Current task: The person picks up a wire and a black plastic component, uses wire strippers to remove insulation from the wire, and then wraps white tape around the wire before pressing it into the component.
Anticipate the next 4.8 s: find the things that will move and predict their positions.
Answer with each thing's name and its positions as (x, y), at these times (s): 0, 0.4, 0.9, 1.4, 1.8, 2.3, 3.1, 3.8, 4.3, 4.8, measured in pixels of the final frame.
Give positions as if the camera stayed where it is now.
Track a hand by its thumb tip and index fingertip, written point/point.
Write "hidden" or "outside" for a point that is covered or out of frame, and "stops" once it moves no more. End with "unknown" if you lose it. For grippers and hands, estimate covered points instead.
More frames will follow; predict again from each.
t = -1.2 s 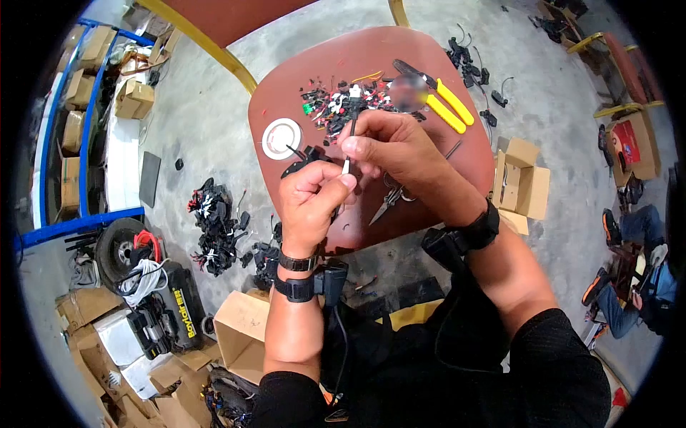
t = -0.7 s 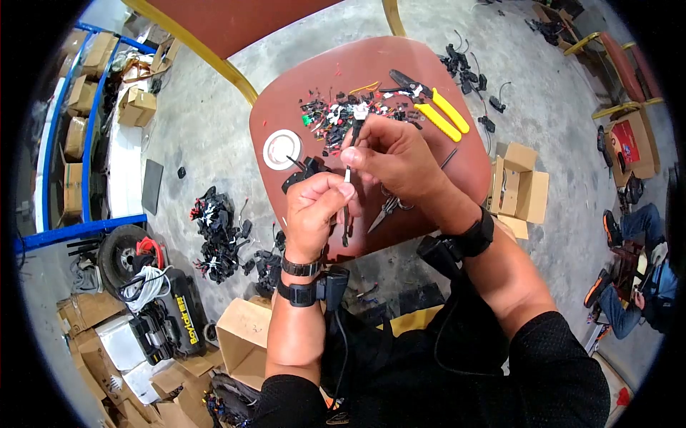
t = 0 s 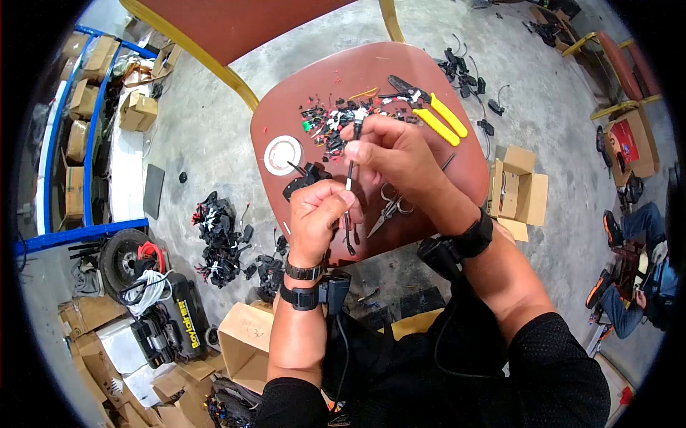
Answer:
black cable with white connector and sleeve: (348, 186) (346, 199) (346, 206) (340, 216) (339, 222) (339, 225) (332, 225) (336, 226) (349, 190) (352, 181)
left hand: (345, 194)/(354, 205) (345, 182)/(353, 193) (348, 188)/(353, 195) (341, 183)/(353, 192) (346, 182)/(351, 187) (341, 186)/(349, 193) (342, 183)/(354, 196) (342, 198)/(353, 199) (355, 195)/(357, 192) (359, 188)/(361, 185)
right hand: (349, 151)/(350, 148) (347, 160)/(342, 153) (350, 146)/(340, 144) (350, 149)/(335, 160) (346, 154)/(340, 166) (343, 161)/(340, 172) (351, 173)/(336, 175) (355, 192)/(343, 188) (356, 184)/(352, 183) (354, 169)/(352, 170)

